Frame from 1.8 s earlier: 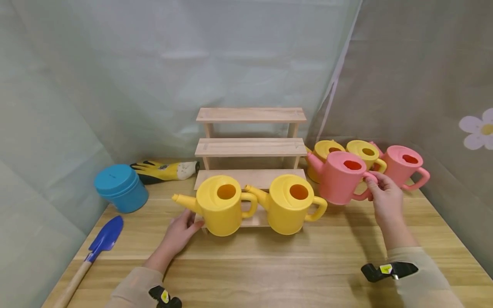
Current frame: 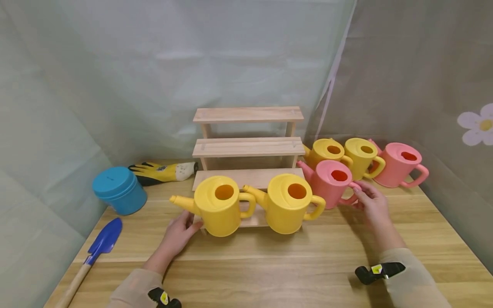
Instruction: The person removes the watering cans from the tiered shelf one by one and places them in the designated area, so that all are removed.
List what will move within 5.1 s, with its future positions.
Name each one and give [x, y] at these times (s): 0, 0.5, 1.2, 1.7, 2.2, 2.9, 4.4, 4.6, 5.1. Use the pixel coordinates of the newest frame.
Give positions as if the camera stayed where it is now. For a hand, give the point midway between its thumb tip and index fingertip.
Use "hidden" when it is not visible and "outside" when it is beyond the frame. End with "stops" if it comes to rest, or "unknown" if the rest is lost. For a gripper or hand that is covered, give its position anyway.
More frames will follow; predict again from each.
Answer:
yellow watering can: [287, 204] [287, 204] [287, 204] [287, 204] [287, 204] [287, 203] [351, 166] [364, 159] [384, 160]
right hand: [347, 184] [358, 176] [331, 180] [315, 192] [307, 199] [306, 200] [381, 159] [396, 153] [417, 157]

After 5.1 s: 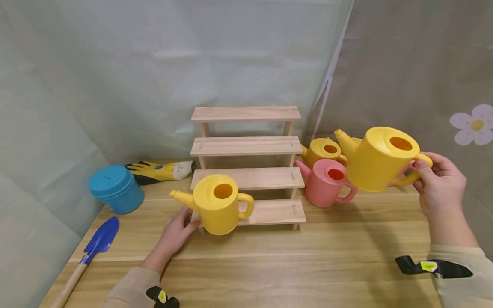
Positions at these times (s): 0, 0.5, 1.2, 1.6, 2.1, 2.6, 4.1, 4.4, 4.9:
yellow watering can: [380, 159] [389, 166] [382, 181] [376, 187] [373, 188] stops
right hand: [411, 156] [418, 165] [408, 179] [398, 185] [392, 186] [389, 185] [331, 158] [300, 166] [258, 187]

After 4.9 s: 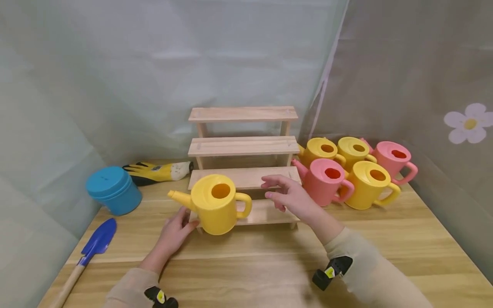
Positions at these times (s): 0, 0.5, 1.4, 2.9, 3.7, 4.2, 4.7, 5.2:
yellow watering can: [215, 204] [215, 204] [215, 203] [272, 188] [321, 171] [366, 155] [393, 151] [420, 155]
right hand: [256, 187] [236, 199] [230, 200] [292, 174] [346, 158] [396, 147] [428, 145] [459, 152]

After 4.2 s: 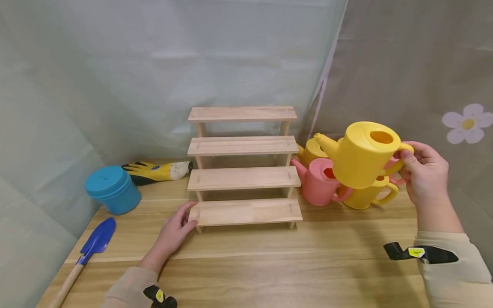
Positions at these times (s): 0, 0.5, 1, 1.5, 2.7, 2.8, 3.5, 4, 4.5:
yellow watering can: [364, 155] [391, 151] [418, 155] [427, 164] [409, 190] stops
right hand: [395, 147] [426, 145] [457, 152] [463, 166] [434, 192] stops

